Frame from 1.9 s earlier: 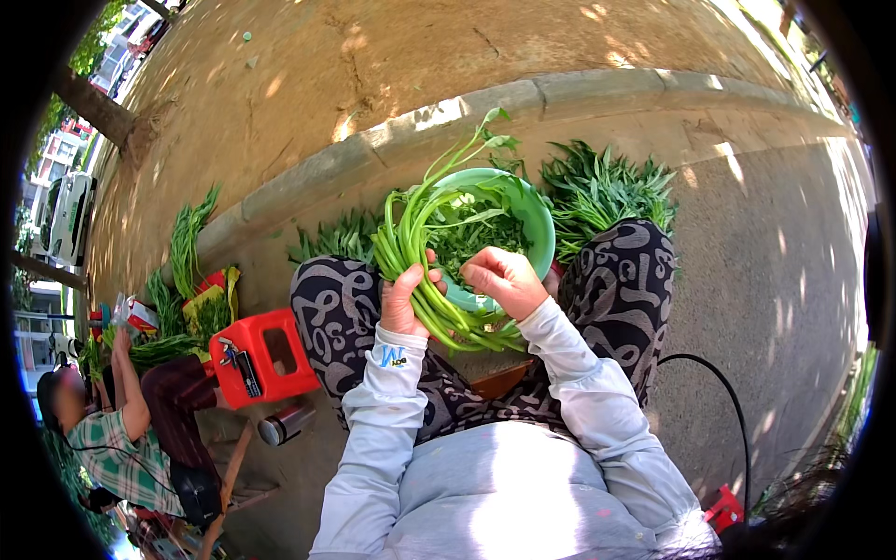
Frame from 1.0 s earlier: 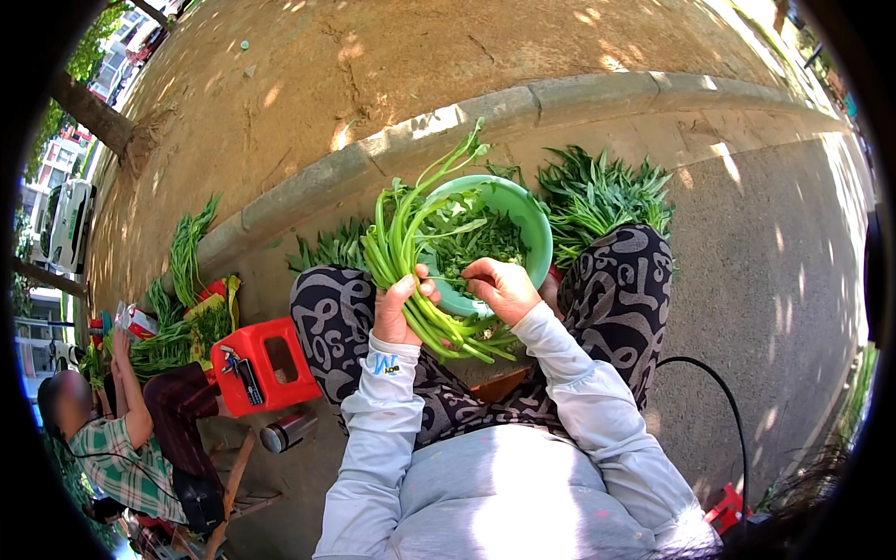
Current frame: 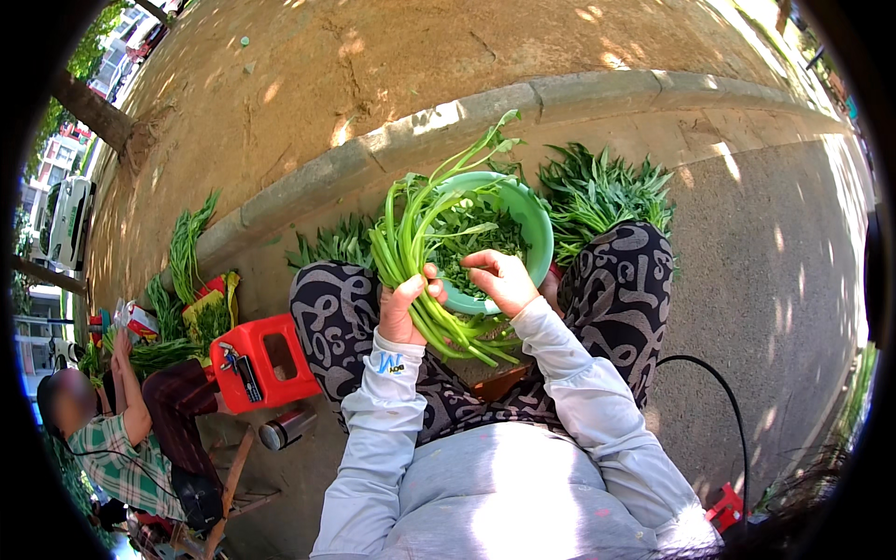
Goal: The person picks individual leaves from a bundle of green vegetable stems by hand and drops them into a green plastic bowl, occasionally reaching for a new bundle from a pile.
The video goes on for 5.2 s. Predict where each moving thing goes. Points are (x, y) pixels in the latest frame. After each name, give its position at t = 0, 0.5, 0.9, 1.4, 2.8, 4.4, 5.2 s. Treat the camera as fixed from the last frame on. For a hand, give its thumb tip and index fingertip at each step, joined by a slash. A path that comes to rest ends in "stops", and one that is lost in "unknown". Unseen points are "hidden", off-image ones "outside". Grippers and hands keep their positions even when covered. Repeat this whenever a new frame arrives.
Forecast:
bundle of green water spinach stems: (402, 256) (405, 258) (415, 259) (410, 259) (416, 261) (426, 262) (429, 262)
left hand: (417, 280)/(419, 255) (425, 282)/(424, 260) (431, 281)/(440, 271) (426, 283)/(433, 269) (431, 282)/(441, 271) (445, 286)/(441, 256) (448, 287)/(448, 259)
right hand: (470, 277)/(465, 266) (469, 280)/(464, 276) (479, 270)/(475, 267) (472, 273)/(468, 266) (461, 287)/(457, 284) stops

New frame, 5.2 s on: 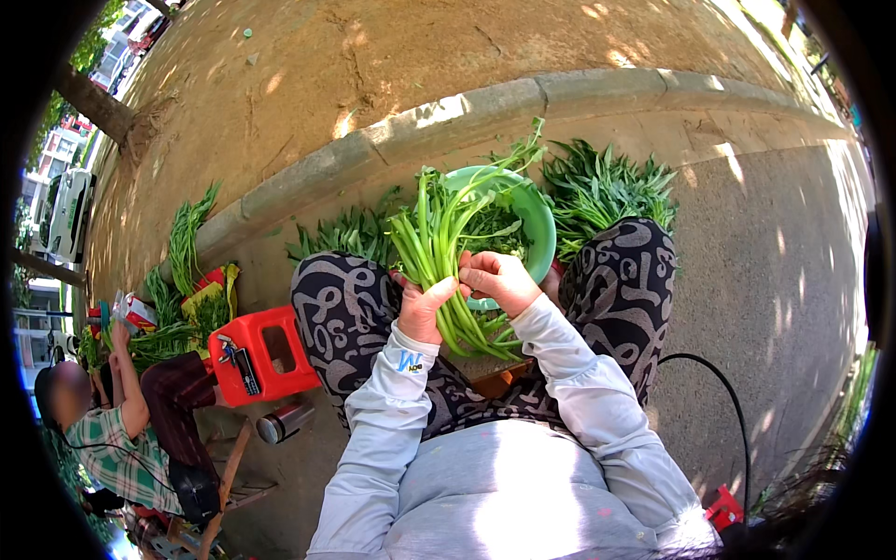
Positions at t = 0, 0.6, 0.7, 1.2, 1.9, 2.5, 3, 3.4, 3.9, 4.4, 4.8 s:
bundle of green water spinach stems: (433, 255) (443, 260) (442, 260) (391, 245) (353, 244) (346, 235) (343, 230) (352, 235) (356, 240) (348, 238) (349, 240)
left hand: (451, 281)/(451, 253) (460, 288)/(466, 266) (456, 287)/(463, 264) (408, 273)/(407, 239) (358, 278)/(366, 240) (352, 262)/(357, 233) (344, 251)/(353, 229) (356, 260)/(367, 233) (364, 267)/(370, 236) (354, 263)/(363, 233) (355, 266)/(365, 236)
right hand: (466, 271)/(462, 274) (475, 278)/(467, 286) (475, 275)/(465, 285) (480, 271)/(480, 266) (462, 322)/(462, 315) (498, 253)/(493, 264) (488, 282)/(483, 275) (487, 297)/(483, 291) (488, 282)/(488, 275) (486, 283)/(480, 279) (476, 299)/(475, 294)

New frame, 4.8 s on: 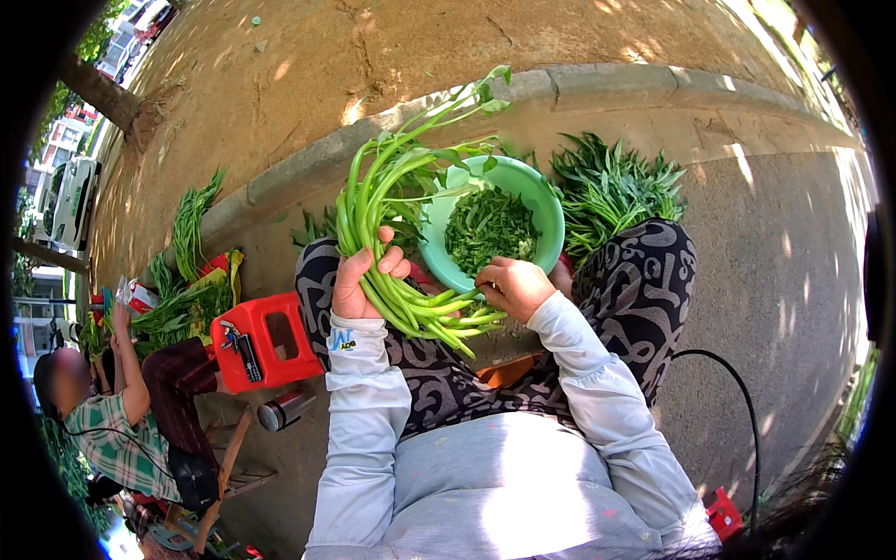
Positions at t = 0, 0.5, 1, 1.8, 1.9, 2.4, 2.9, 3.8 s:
right hand: (486, 290)/(485, 284) (487, 284)/(486, 278) (486, 277)/(486, 275) (493, 280)/(492, 277) (495, 280)/(492, 276) (505, 255)/(505, 253) (492, 277)/(490, 272) (493, 281)/(493, 276)

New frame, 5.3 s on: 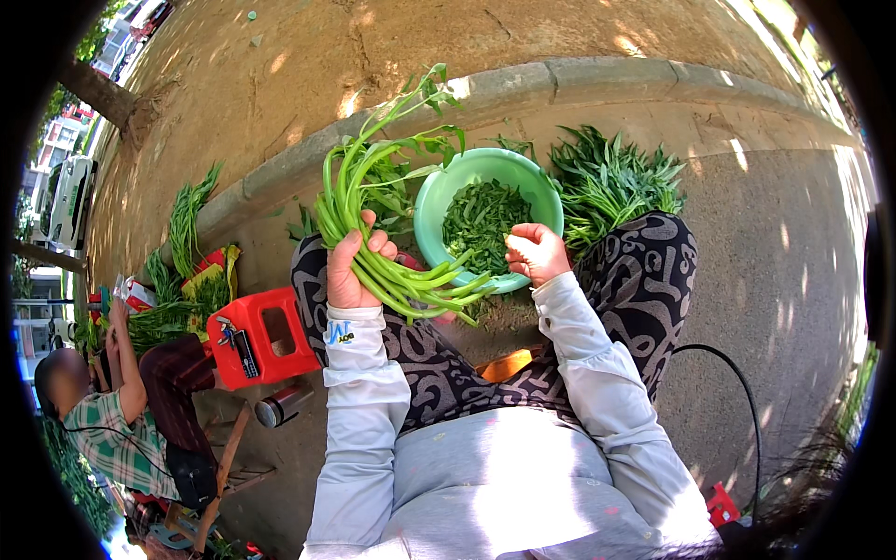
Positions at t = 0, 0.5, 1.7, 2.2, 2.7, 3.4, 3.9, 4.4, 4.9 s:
left hand: (352, 233)/(354, 210) (344, 230)/(343, 206) (338, 237)/(341, 208) (342, 239)/(347, 209) (339, 238)/(344, 208) (332, 241)/(334, 208) (333, 241)/(338, 209) (336, 240)/(342, 209) (330, 234)/(337, 208)
right hand: (511, 236)/(512, 232) (495, 271)/(489, 262) (494, 271)/(488, 259) (492, 279)/(488, 269) (491, 271)/(489, 271) (499, 249)/(491, 252) (495, 246)/(490, 241) (493, 257)/(491, 258) (508, 237)/(509, 243)

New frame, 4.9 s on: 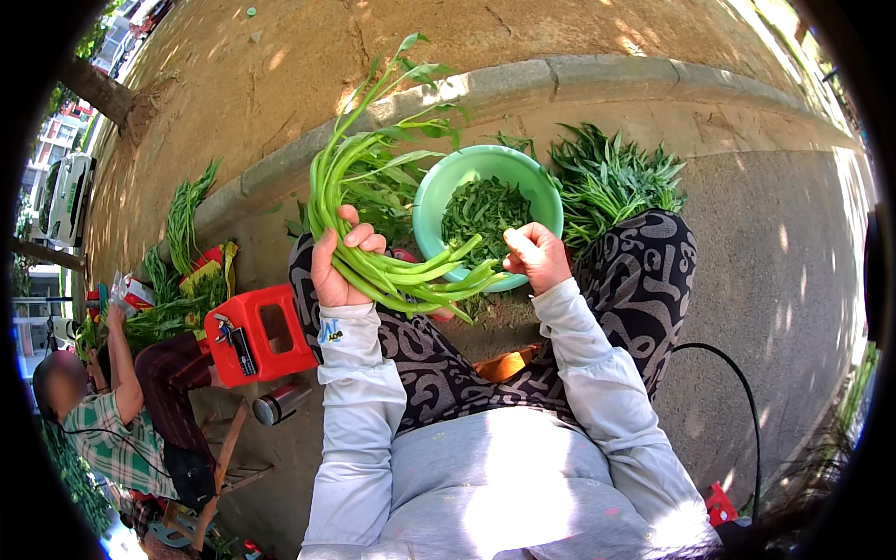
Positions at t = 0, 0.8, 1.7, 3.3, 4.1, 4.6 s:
right hand: (508, 235)/(509, 241) (507, 256)/(510, 251) (499, 266)/(494, 257) (509, 240)/(507, 238) (498, 261)/(495, 258) (520, 233)/(521, 231)

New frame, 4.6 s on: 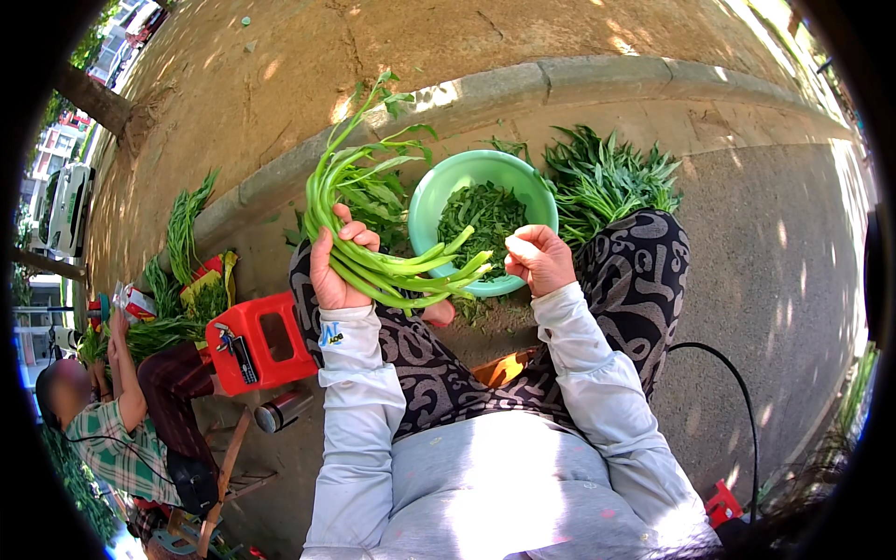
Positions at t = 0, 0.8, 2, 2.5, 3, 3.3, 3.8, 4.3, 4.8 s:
bundle of green water spinach stems: (321, 210) (327, 203) (249, 236) (293, 270) (353, 290) (351, 293) (356, 291) hidden hidden
left hand: (322, 229)/(328, 205) (329, 228)/(337, 199) (261, 241)/(265, 235) (324, 292)/(313, 285) (375, 308)/(365, 309) (379, 307)/(371, 309) (382, 312)/(369, 317) (349, 296)/(348, 286) (392, 230)/(381, 196)
right hand: (513, 238)/(513, 236) (521, 230)/(516, 228) (499, 260)/(497, 256) (494, 268)/(492, 265) (498, 269)/(495, 266) (493, 269)/(490, 266) (488, 269)/(485, 265) (483, 260)/(472, 270) (476, 270)/(468, 259)

